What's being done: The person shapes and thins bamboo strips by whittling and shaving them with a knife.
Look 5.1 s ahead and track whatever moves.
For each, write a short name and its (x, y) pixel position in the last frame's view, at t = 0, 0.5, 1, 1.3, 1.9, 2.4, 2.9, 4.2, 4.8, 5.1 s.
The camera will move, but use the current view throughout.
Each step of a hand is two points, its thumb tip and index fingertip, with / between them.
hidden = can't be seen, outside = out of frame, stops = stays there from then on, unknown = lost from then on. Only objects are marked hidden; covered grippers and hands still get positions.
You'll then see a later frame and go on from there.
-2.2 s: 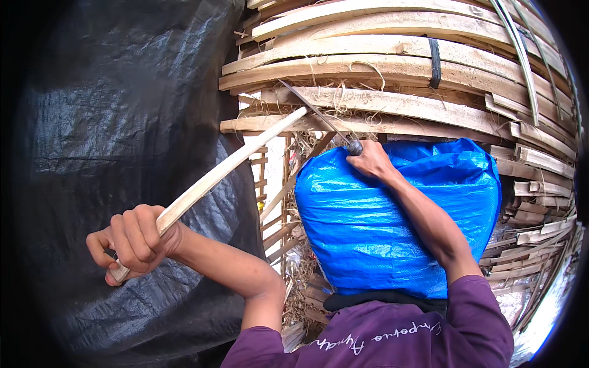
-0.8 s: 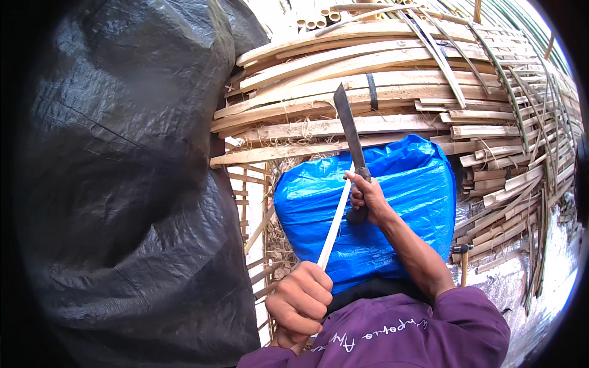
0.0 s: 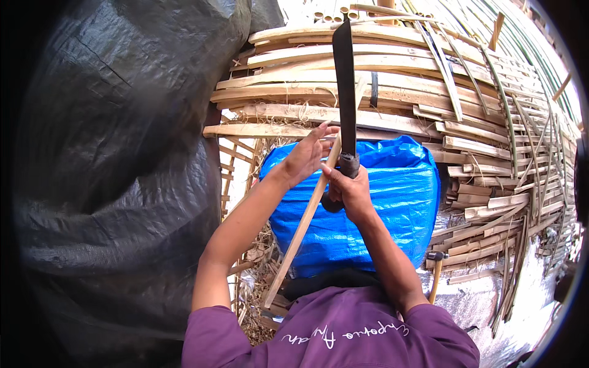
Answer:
pale bamboo strip: (305, 223) (310, 196) (199, 61) (215, 73) (227, 80) (222, 74) (229, 77) (226, 95) (223, 105) (219, 108)
machete with dark handle: (348, 120) (335, 130) (388, 141) (376, 145) (358, 148) (344, 151) (312, 138) (240, 119) (287, 124) (233, 130)
left hand: (322, 124)/(342, 131) (309, 123)/(320, 124) (132, 15)/(144, 11) (168, 41)/(181, 46) (180, 50)/(197, 53) (148, 47)/(176, 37) (152, 39)/(161, 56) (125, 85)/(139, 78) (123, 96)/(134, 93) (118, 102)/(130, 99)
right hand: (324, 167)/(332, 175) (318, 175)/(322, 175) (359, 176)/(365, 179) (356, 190)/(362, 191) (344, 195)/(352, 195) (336, 202)/(345, 202) (312, 190)/(321, 188) (283, 160)/(286, 158) (311, 158)/(311, 158) (283, 161)/(282, 159)

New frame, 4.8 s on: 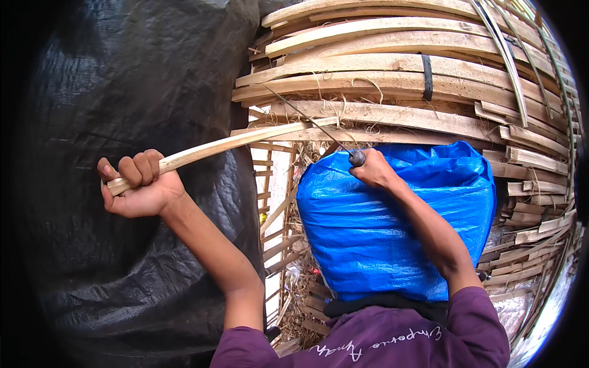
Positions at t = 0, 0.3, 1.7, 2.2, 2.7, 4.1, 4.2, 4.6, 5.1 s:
pale bamboo strip: (227, 144) (224, 148) (231, 143) (232, 142) (233, 138) (248, 147) (252, 158) (257, 160) (260, 159)
machete with dark handle: (320, 129) (254, 152) (334, 128) (338, 129) (343, 132) (321, 134) (294, 151) (329, 130) (333, 127)
left hand: (104, 178)/(114, 170) (102, 188)/(113, 178) (98, 182)/(112, 175) (100, 180)/(113, 175) (95, 172)/(108, 165) (108, 218)/(111, 201) (115, 249)/(116, 221) (129, 268)/(126, 238) (127, 271)/(122, 238)
right hand: (352, 170)/(352, 168) (318, 184)/(317, 179) (362, 167)/(362, 163) (363, 166)/(365, 165) (366, 168)/(369, 166) (356, 175)/(357, 170) (346, 184)/(349, 178) (355, 176)/(361, 174) (356, 171)/(361, 172)

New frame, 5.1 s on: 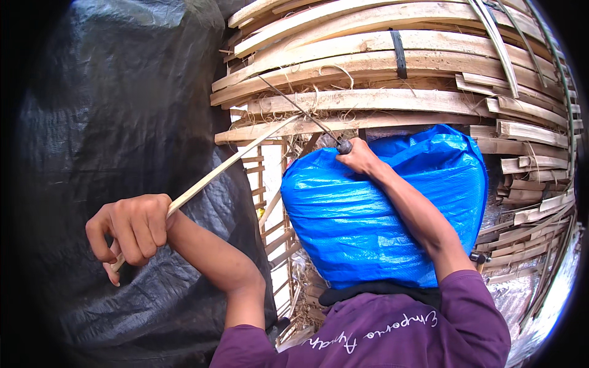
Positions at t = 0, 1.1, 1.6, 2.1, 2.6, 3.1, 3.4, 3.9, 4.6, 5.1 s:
pale bamboo strip: (215, 173) (211, 171) (209, 163) (201, 162) (199, 170) (199, 201) (198, 188) (196, 174) (179, 148) (180, 147)
machete with dark handle: (310, 117) (301, 124) (307, 121) (314, 117) (302, 127) (221, 160) (295, 123) (266, 132) (324, 104) (315, 111)
left hand: (120, 285)/(111, 261) (110, 273)/(103, 241) (98, 265)/(94, 232) (93, 249)/(92, 219) (103, 237)/(108, 221) (119, 274)/(123, 253) (113, 266)/(117, 246) (105, 244)/(112, 227) (82, 208)/(86, 198) (92, 189)/(97, 180)
right hand: (339, 159)/(345, 159) (337, 164)/(342, 162) (340, 162)/(345, 161) (340, 159)/(346, 158) (341, 162)/(344, 157) (297, 187)/(301, 179) (332, 163)/(343, 161) (322, 167)/(325, 160) (347, 146)/(351, 142) (343, 150)/(346, 144)

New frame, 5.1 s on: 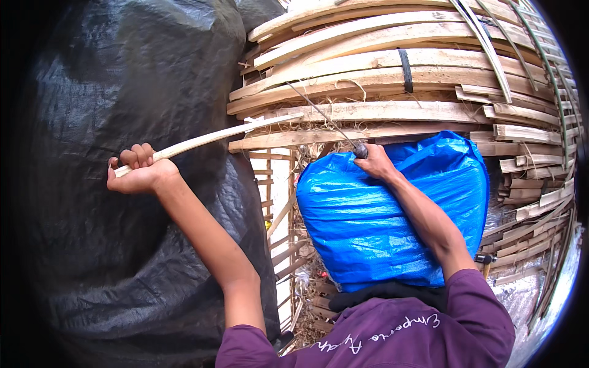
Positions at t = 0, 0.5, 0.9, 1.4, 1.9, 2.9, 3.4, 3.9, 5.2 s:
pale bamboo strip: (209, 138) (215, 142) (215, 149) (216, 149) (217, 146) (222, 153) (209, 150) (223, 148) (216, 138)
machete with dark handle: (330, 121) (293, 135) (307, 134) (284, 141) (291, 138) (252, 153) (321, 131) (283, 137) (293, 133)
left hand: (112, 165)/(119, 157) (113, 179)/(121, 167) (120, 187)/(127, 177) (116, 189)/(124, 175) (116, 187)/(124, 170) (121, 206)/(130, 186) (115, 192)/(125, 168) (115, 197)/(126, 175) (107, 176)/(123, 156)
right hand: (356, 159)/(358, 153) (330, 168)/(331, 160) (341, 164)/(343, 160) (332, 172)/(333, 168) (332, 170)/(331, 166) (306, 178)/(304, 176) (348, 163)/(355, 162) (323, 173)/(322, 171) (331, 167)/(334, 166)

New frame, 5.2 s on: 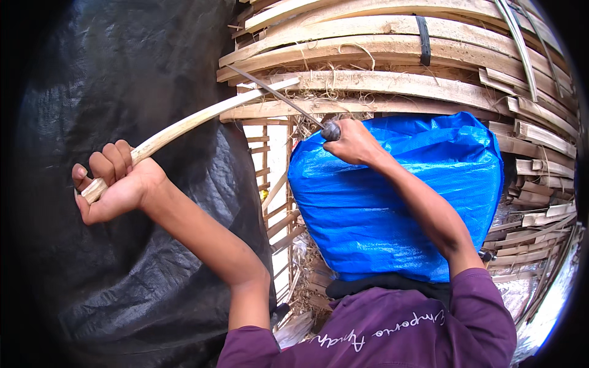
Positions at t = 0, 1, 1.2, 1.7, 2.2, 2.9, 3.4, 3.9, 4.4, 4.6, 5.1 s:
pale bamboo strip: (191, 121) (184, 121) (186, 125) (185, 124) (193, 125) (195, 120) (192, 114) (187, 104) (189, 98) (194, 98) (192, 94)
machete with dark handle: (289, 102) (324, 102) (326, 101) (230, 124) (223, 128) (206, 133) (234, 114) (254, 107) (273, 102) (332, 97) (333, 98)
left hand: (76, 192)/(88, 165) (86, 172)/(93, 163) (90, 179)/(98, 175) (80, 178)/(87, 167) (83, 179)/(96, 178) (84, 177)/(98, 175) (82, 163)/(91, 164) (72, 149)/(86, 148) (70, 138)/(83, 137) (72, 140)/(85, 138) (67, 133)/(81, 132)
right hand: (332, 142)/(335, 141) (354, 142)/(355, 135) (355, 142)/(356, 134) (289, 163)/(291, 153) (284, 158)/(287, 154) (282, 150)/(281, 144) (298, 144)/(301, 139) (317, 142)/(320, 138) (330, 141)/(336, 138) (361, 135)/(364, 133) (364, 134)/(369, 132)

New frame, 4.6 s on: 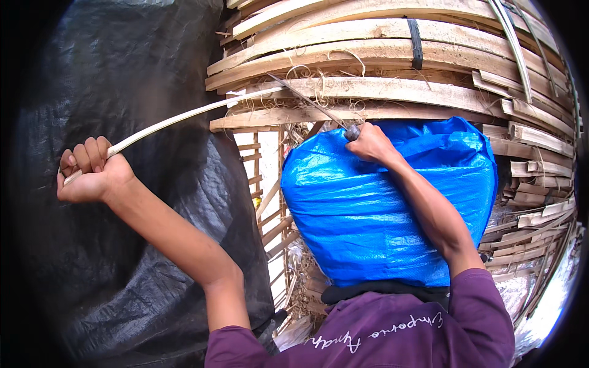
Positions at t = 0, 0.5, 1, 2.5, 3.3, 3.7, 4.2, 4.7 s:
pale bamboo strip: (177, 118) (175, 114) (175, 114) (175, 127) (173, 130) (171, 133) (176, 139) (176, 138)
machete with dark handle: (318, 107) (318, 107) (317, 103) (303, 109) (318, 105) (250, 124) (197, 146) (213, 130)
left hand: (61, 167)/(74, 165) (56, 160)/(69, 159) (58, 169)/(71, 173) (59, 207)/(73, 196) (66, 202)/(82, 194) (61, 216)/(77, 201) (74, 249)/(84, 220) (77, 267)/(81, 227)
right hand: (348, 143)/(351, 141) (351, 143)/(356, 140) (347, 139)/(354, 138) (336, 150)/(341, 148) (346, 146)/(351, 145) (311, 170)/(321, 167) (281, 183)/(286, 176) (295, 173)/(302, 166)

